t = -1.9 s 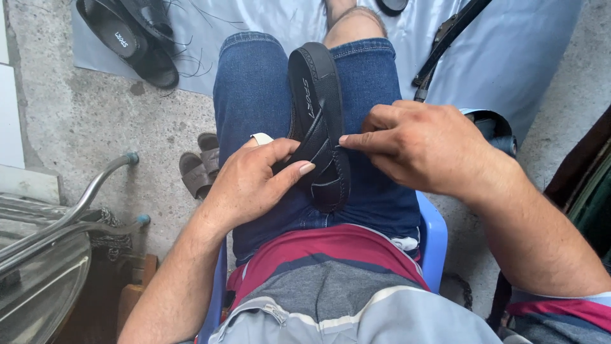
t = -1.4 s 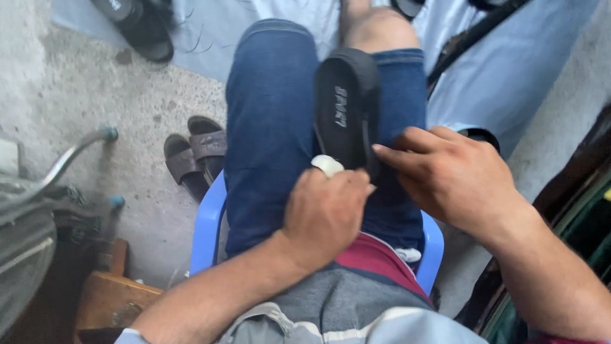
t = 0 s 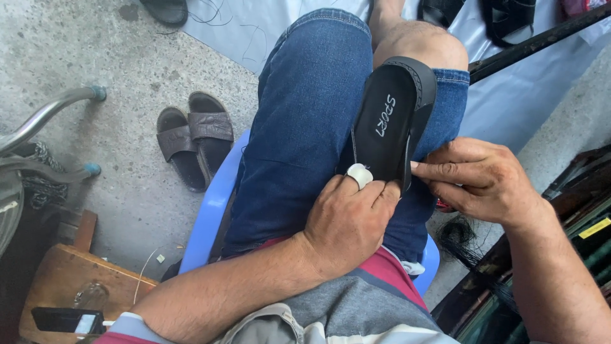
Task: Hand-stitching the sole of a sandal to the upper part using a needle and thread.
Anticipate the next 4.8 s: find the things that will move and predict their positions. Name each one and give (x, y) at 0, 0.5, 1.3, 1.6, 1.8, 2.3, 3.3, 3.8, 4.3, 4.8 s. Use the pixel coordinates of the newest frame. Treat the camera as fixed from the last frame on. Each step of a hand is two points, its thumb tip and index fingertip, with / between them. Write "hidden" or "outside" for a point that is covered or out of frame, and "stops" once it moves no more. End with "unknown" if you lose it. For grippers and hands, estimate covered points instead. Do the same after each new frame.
black cross-strap SPORT sandal: (388, 134) (386, 132) (384, 137) (386, 138) (387, 138) (384, 137) (401, 141) (394, 141) (398, 149) (394, 149)
brass-collared stitching awl: hidden hidden hidden hidden hidden hidden (452, 195) (411, 180) (427, 175) (444, 170)
left hand: (388, 194)/(394, 187) (384, 194)/(391, 192) (359, 188)/(364, 166) (329, 172)/(332, 165) (360, 166)/(361, 169) (370, 151)/(363, 139) (418, 182)/(421, 175) (395, 188)/(400, 187) (378, 189)/(395, 186) (341, 166)/(345, 161)
right hand: (426, 177)/(412, 169) (422, 175)/(409, 169) (419, 180)/(410, 168) (423, 182)/(413, 165) (424, 182)/(411, 166) (420, 183)/(409, 165) (431, 208)/(438, 151) (408, 186)/(416, 183) unknown

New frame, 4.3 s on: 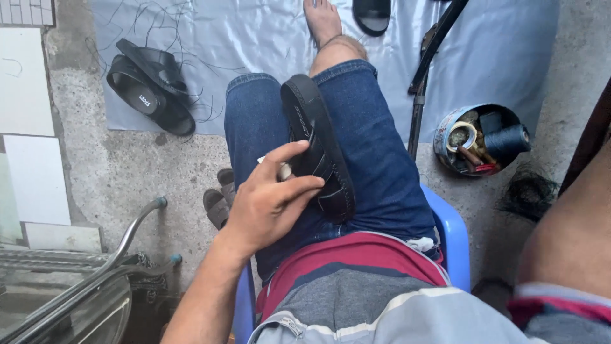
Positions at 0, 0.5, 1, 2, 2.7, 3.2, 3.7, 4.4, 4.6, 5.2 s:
black cross-strap SPORT sandal: (319, 148) (318, 149) (318, 149) (319, 112) (248, 110) (226, 113) (282, 80) (282, 78) (282, 77) (312, 114)
brass-collared stitching awl: (361, 156) (368, 146) (371, 143) hidden (314, 153) (298, 147) (333, 119) (329, 116) (330, 116) (372, 93)
left hand: (311, 186)/(319, 178) (274, 181)/(284, 175) (274, 161)/(287, 143) (292, 170)/(317, 138) (122, 256)/(118, 272) (213, 136)/(186, 128) (251, 83)/(247, 83) (251, 87)/(249, 81) (253, 88)/(250, 81) (301, 146)/(302, 125)

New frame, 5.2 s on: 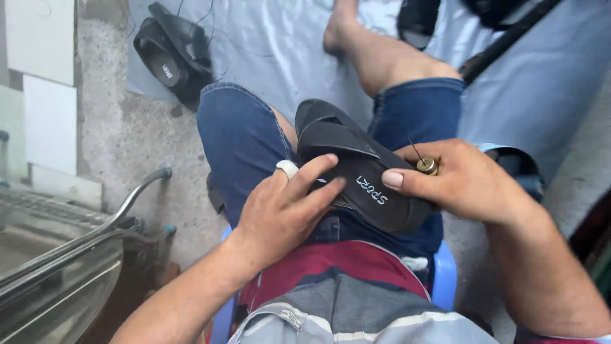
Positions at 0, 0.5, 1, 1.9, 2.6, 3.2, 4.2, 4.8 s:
black cross-strap SPORT sandal: (355, 167) (336, 208) (341, 204) (344, 206) (342, 199) stops
brass-collared stitching awl: (427, 165) (391, 242) (398, 235) hidden (356, 223) (355, 217) hidden hidden
left hand: (334, 201)/(343, 182) (325, 205)/(330, 205) (329, 222)/(338, 198) (326, 232)/(331, 209) (336, 224)/(336, 220) (336, 222)/(335, 217) (323, 231)/(326, 212) (320, 206)/(328, 199)
right hand: (392, 174)/(386, 166) (359, 244)/(363, 203) (365, 229)/(370, 224) (596, 241)/(600, 237) (384, 233)/(356, 217) (385, 225)/(354, 209) (361, 224)/(365, 219) (364, 231)/(358, 214)

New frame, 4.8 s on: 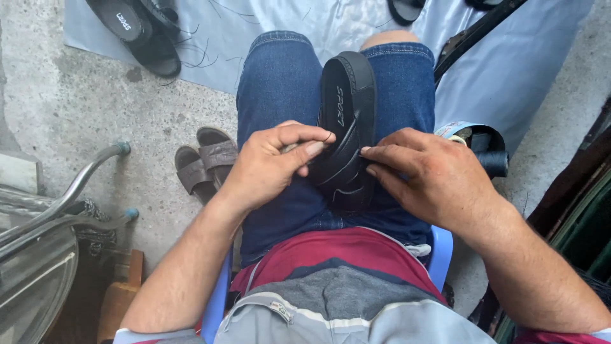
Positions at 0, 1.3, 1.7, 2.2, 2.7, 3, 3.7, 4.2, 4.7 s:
black cross-strap SPORT sandal: (346, 134) (353, 140) (356, 144) (354, 142) (357, 145) (355, 144) (350, 139) (346, 146) (352, 145)
brass-collared stitching awl: hidden hidden hidden (440, 181) (441, 140) (416, 152) (401, 151) (392, 150) (416, 157)
black stitching thread: hidden (391, 147) (393, 145) (381, 157) (387, 143) (371, 149) hidden hidden hidden
left hand: (322, 146)/(329, 139) (349, 166)/(370, 141) (379, 175)/(371, 139) (372, 153)/(371, 143) (365, 153)/(374, 146) (361, 152)/(368, 146) (344, 193)/(351, 190) (291, 171)/(298, 170) (321, 167)/(336, 142)
right hand: (370, 167)/(362, 151) (461, 164)/(421, 130) (447, 163)/(411, 132) (415, 209)/(392, 146) (401, 141)/(402, 130) (387, 153)/(378, 148) unknown

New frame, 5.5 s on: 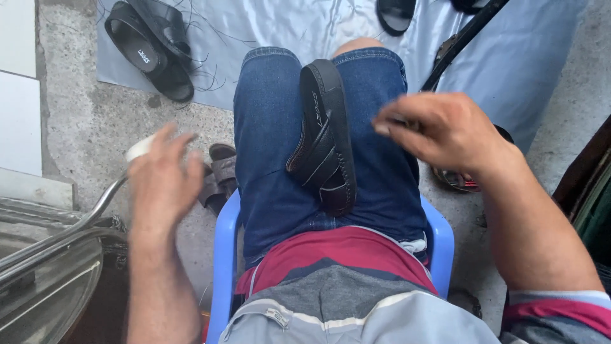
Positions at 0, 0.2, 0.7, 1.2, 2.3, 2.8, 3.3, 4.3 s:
black cross-strap SPORT sandal: (325, 138) (325, 138) (327, 134) (325, 132) (328, 126) (324, 123) (321, 124) (322, 133)
brass-collared stitching awl: (406, 122) (379, 99) (376, 136) (347, 146) hidden hidden hidden hidden
left hand: (203, 151)/(197, 137) (296, 162)/(296, 117) (321, 166)/(313, 156) (316, 162)/(315, 161) (349, 168)/(347, 160) (343, 172)/(342, 164) (333, 176)/(332, 168) (302, 178)/(307, 162)
right hand: (380, 132)/(377, 123) (360, 106)/(358, 101) (394, 154)/(366, 126) (372, 149)/(344, 141) (375, 147)/(356, 142) (362, 151)/(350, 145) (367, 153)/(347, 148) (357, 156)/(345, 146)

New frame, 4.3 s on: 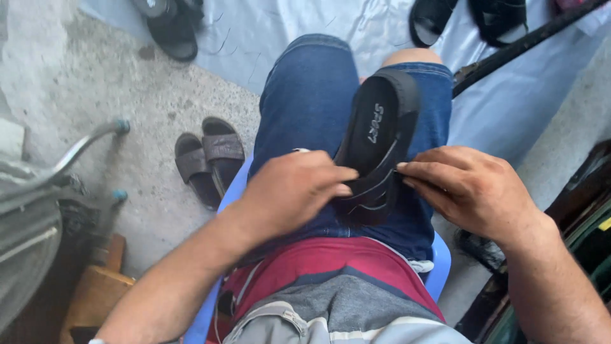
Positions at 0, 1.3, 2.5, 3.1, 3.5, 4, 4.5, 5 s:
brass-collared stitching awl: hidden hidden hidden (435, 165) (438, 162) (437, 169) (408, 173) (397, 167)
black stitching thread: hidden (410, 171) (450, 153) hidden hidden hidden hidden hidden
left hand: (346, 191)/(354, 176) (351, 166)/(402, 159) (379, 193)/(385, 190) (341, 161)/(346, 164) (353, 163)/(370, 138) (349, 157)/(369, 145) (300, 145)/(316, 102) (371, 182)/(357, 167)
right hand: (410, 181)/(401, 168) (452, 199)/(422, 160) (477, 173)/(472, 175) (413, 162)/(415, 157) (413, 154)/(414, 151) (408, 157)/(410, 152) (435, 186)/(409, 167) (425, 176)/(396, 162)

